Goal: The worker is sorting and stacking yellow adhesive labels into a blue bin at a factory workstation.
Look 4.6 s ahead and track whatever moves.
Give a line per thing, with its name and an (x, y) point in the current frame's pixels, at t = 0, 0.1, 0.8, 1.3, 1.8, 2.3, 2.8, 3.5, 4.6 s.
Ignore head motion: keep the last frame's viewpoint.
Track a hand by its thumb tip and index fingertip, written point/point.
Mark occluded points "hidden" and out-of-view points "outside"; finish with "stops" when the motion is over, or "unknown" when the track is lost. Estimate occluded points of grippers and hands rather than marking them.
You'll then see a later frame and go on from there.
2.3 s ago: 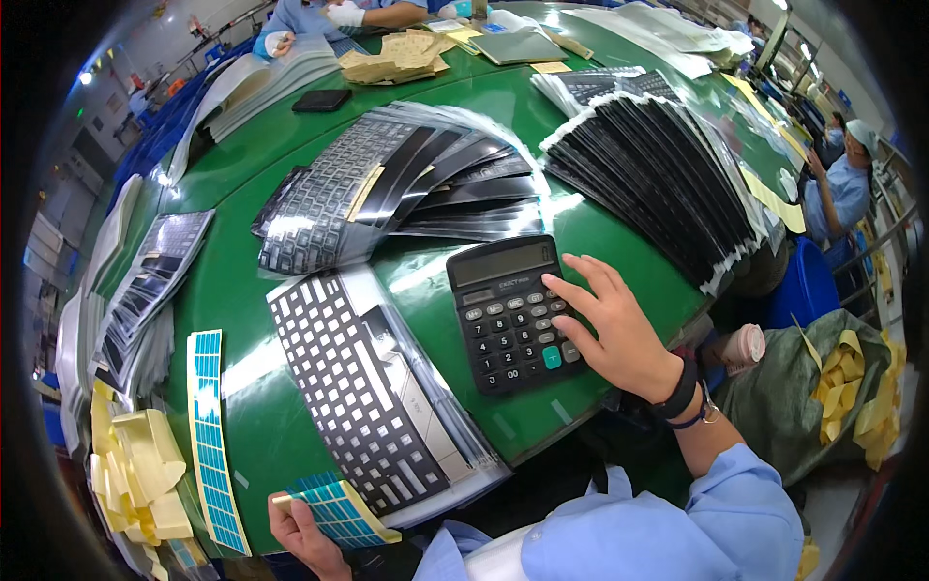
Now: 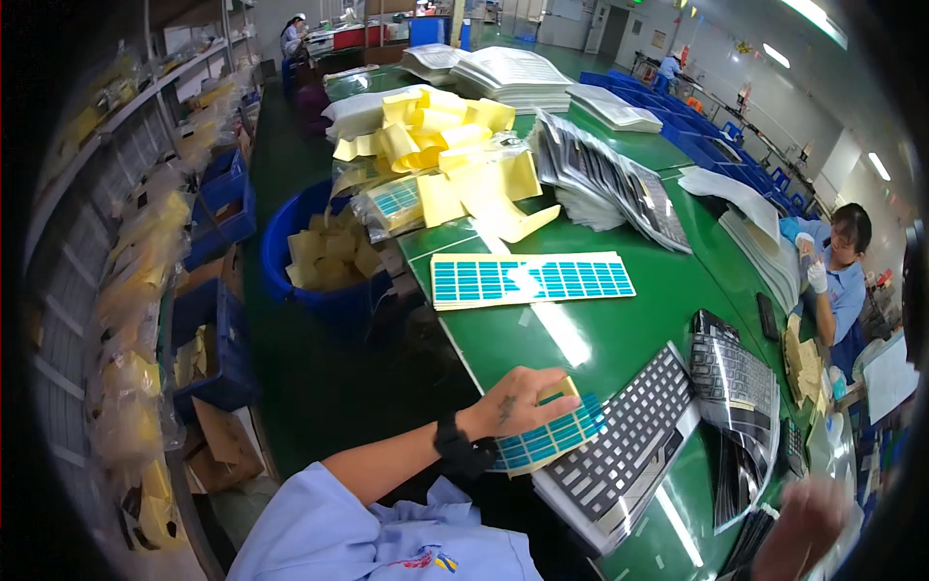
short teal sticker sheet: (549, 434) (543, 432) (598, 341) (585, 325) stops
round blue bin: (331, 254) (331, 254) (331, 254) (331, 254) (332, 247) (315, 287) (326, 389) stops
bunch of yellow backing strips: hidden hidden hidden hidden hidden hidden hidden (376, 444) (423, 469)
left hand: (574, 404)/(559, 397) (576, 400)/(560, 394) (598, 282)/(594, 285) (336, 290)/(326, 270) (323, 301)/(322, 296) (340, 366)/(338, 356) (352, 437)/(340, 413) (351, 455)/(361, 444) (323, 365)/(328, 357)

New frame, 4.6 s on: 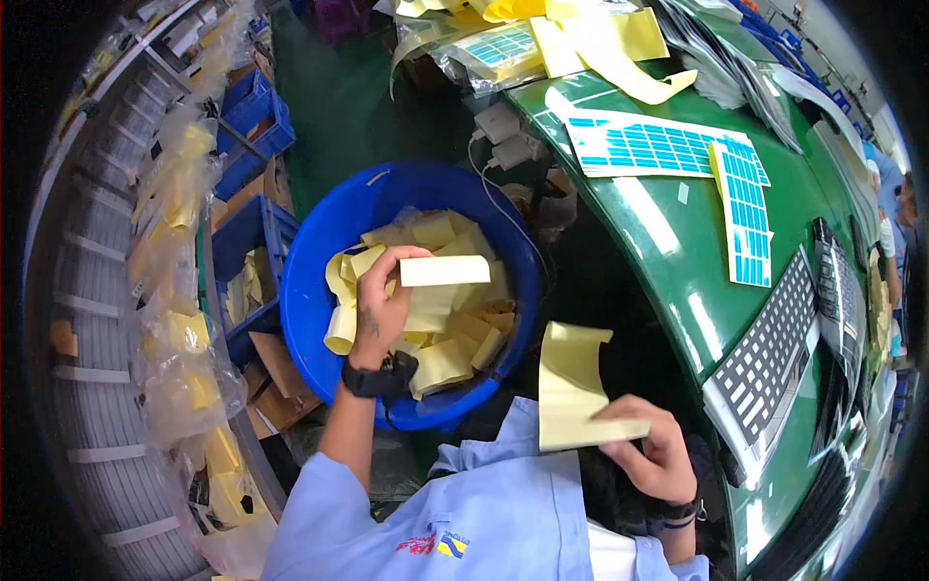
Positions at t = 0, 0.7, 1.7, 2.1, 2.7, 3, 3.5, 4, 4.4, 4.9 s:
bunch of yellow backing strips: (578, 392) (561, 368) (636, 451) (608, 422) (605, 399) (635, 398) (653, 472) (634, 444) (622, 410) (601, 402)
left hand: (416, 265)/(422, 254) (545, 297)/(564, 295) (465, 286)/(466, 264) (478, 295)/(476, 303) (530, 391)/(564, 364) (565, 392)/(587, 338) (512, 330)/(518, 330) (450, 274)/(452, 263) (477, 305)/(486, 276) (575, 292)/(590, 295)
right hand: (605, 442)/(599, 434) (584, 469)/(577, 476) (734, 485)/(722, 464) (626, 446)/(624, 424) (667, 400)/(660, 377) (663, 424)/(661, 400) (745, 445)/(719, 450) (712, 436)/(703, 394) (674, 396)/(658, 355) (632, 405)/(636, 377)

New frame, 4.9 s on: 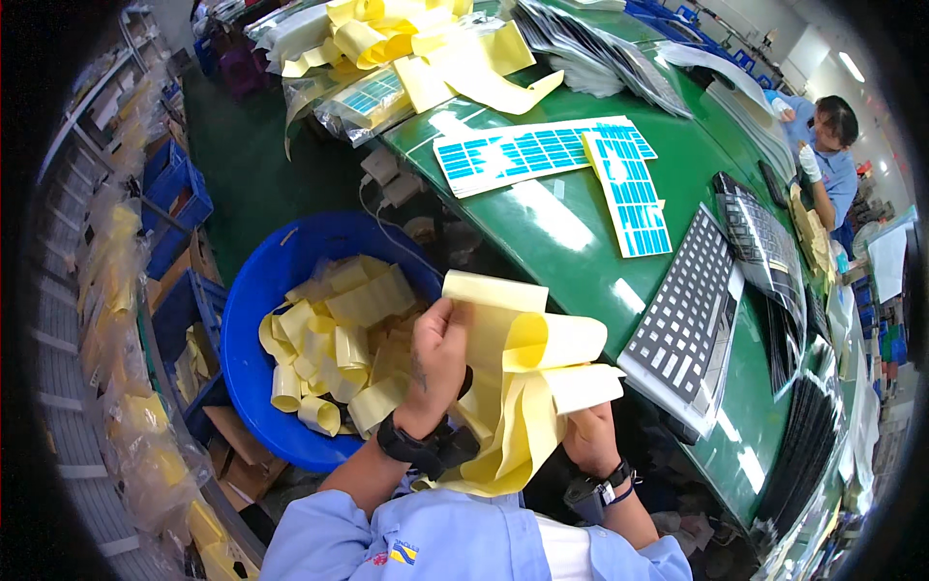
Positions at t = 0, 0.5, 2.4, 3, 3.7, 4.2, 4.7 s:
bunch of yellow backing strips: (525, 399) (571, 431) (762, 389) (768, 382) (764, 376) stops
bunch of yellow backing strips: hidden hidden hidden hidden (345, 344) (438, 373) (512, 347)
left hand: (471, 304)/(490, 304) (531, 400)/(553, 367) (519, 419)/(534, 409) (334, 342)/(323, 325) (349, 355)/(341, 347) (479, 471)/(490, 457) (368, 352)/(368, 354)
right hand: (561, 397)/(559, 370) (567, 387)/(579, 339) (792, 372)/(804, 354) (785, 392)/(790, 373) (496, 422)/(474, 407) (442, 384)/(437, 374) (528, 365)/(517, 348)

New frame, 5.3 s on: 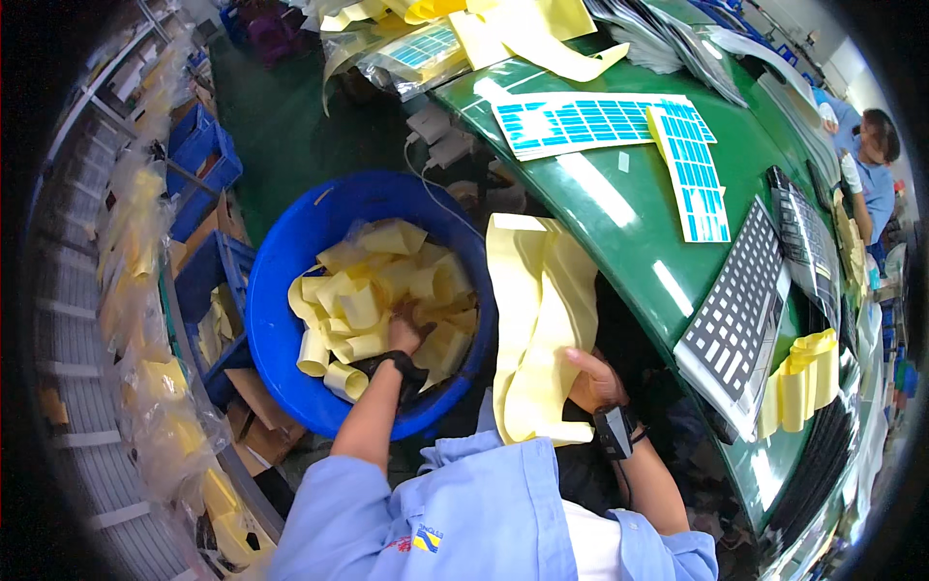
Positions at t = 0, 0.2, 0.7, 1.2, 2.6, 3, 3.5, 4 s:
bunch of yellow backing strips: (541, 328) (553, 333) (563, 332) (519, 324) (594, 365) (587, 404) (590, 360) (590, 366)
left hand: (432, 324)/(413, 300) (443, 311)/(420, 291) (442, 280)/(430, 271) (437, 311)/(446, 306) (379, 260)/(394, 258) (491, 298)/(499, 262) (510, 305)/(517, 302) (492, 316)/(505, 267)
right hand: (567, 353)/(546, 335) (583, 343)/(565, 328) (579, 348)/(570, 328) (554, 341)/(537, 319) (609, 384)/(585, 348) (623, 392)/(597, 363) (626, 370)/(595, 336) (625, 367)/(591, 336)

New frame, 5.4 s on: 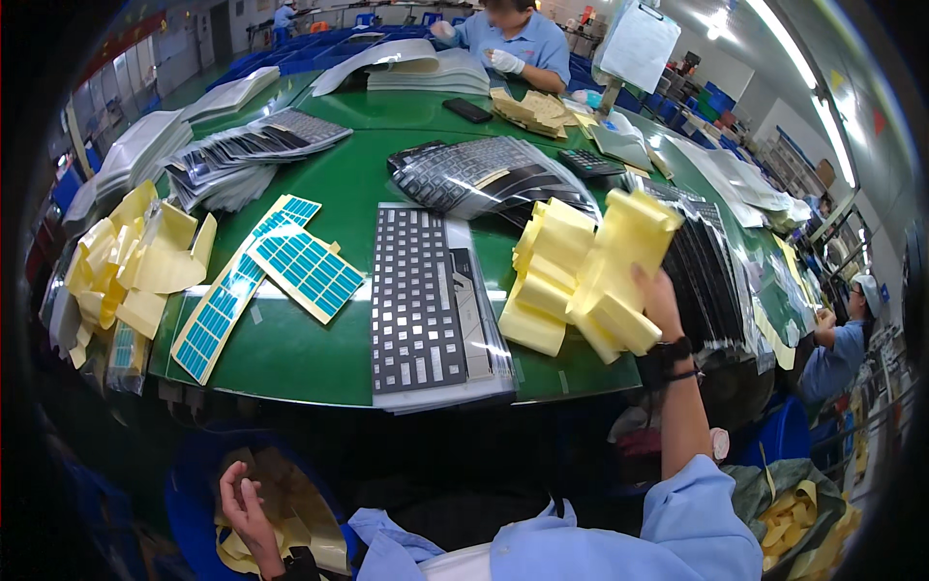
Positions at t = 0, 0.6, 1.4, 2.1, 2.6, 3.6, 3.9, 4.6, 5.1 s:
bunch of yellow backing strips: (624, 273) (654, 256) (599, 291) stops
bunch of yellow backing strips: hidden hidden (269, 504) (370, 460) (322, 452) (352, 516) (329, 497) (345, 469) (331, 476)
left hand: (243, 481)/(238, 462) (270, 515)/(270, 512) (269, 535)/(258, 521) (299, 532)/(287, 521) (357, 523)/(332, 477) (264, 524)/(270, 505) (258, 500)/(292, 505) (272, 504)/(276, 496) (272, 496)/(285, 497)
right hand: (634, 268)/(628, 262) (677, 284)/(668, 262) (319, 515)/(266, 476) (370, 446)/(359, 442) (325, 448)/(323, 446) (345, 515)/(331, 513) (330, 489)/(317, 471) (331, 458)/(320, 455) (344, 472)/(335, 460)

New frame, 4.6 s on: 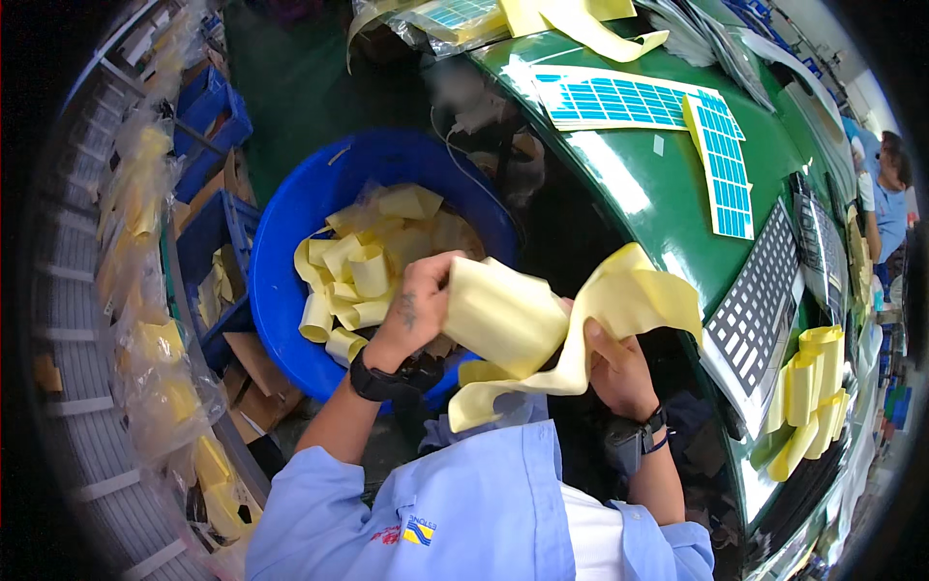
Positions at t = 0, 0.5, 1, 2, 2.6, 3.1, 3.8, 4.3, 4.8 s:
bunch of yellow backing strips: (588, 337) (565, 326) (532, 357) (607, 386) (578, 354) (559, 355) (581, 361) (580, 381) (570, 340)
left hand: (473, 283)/(483, 280) (502, 284)/(499, 295) (513, 302)/(507, 294) (420, 283)/(424, 276) (454, 309)/(508, 240) (537, 333)/(565, 288) (552, 369)/(582, 335) (379, 278)/(371, 270) (397, 254)/(399, 239)
right hand: (594, 317)/(575, 299) (568, 331)/(567, 311) (555, 357)/(552, 325) (646, 368)/(631, 353) (591, 340)/(569, 323) (588, 345)/(572, 310) (594, 335)/(575, 310) (628, 354)/(617, 345) (612, 333)/(592, 294)

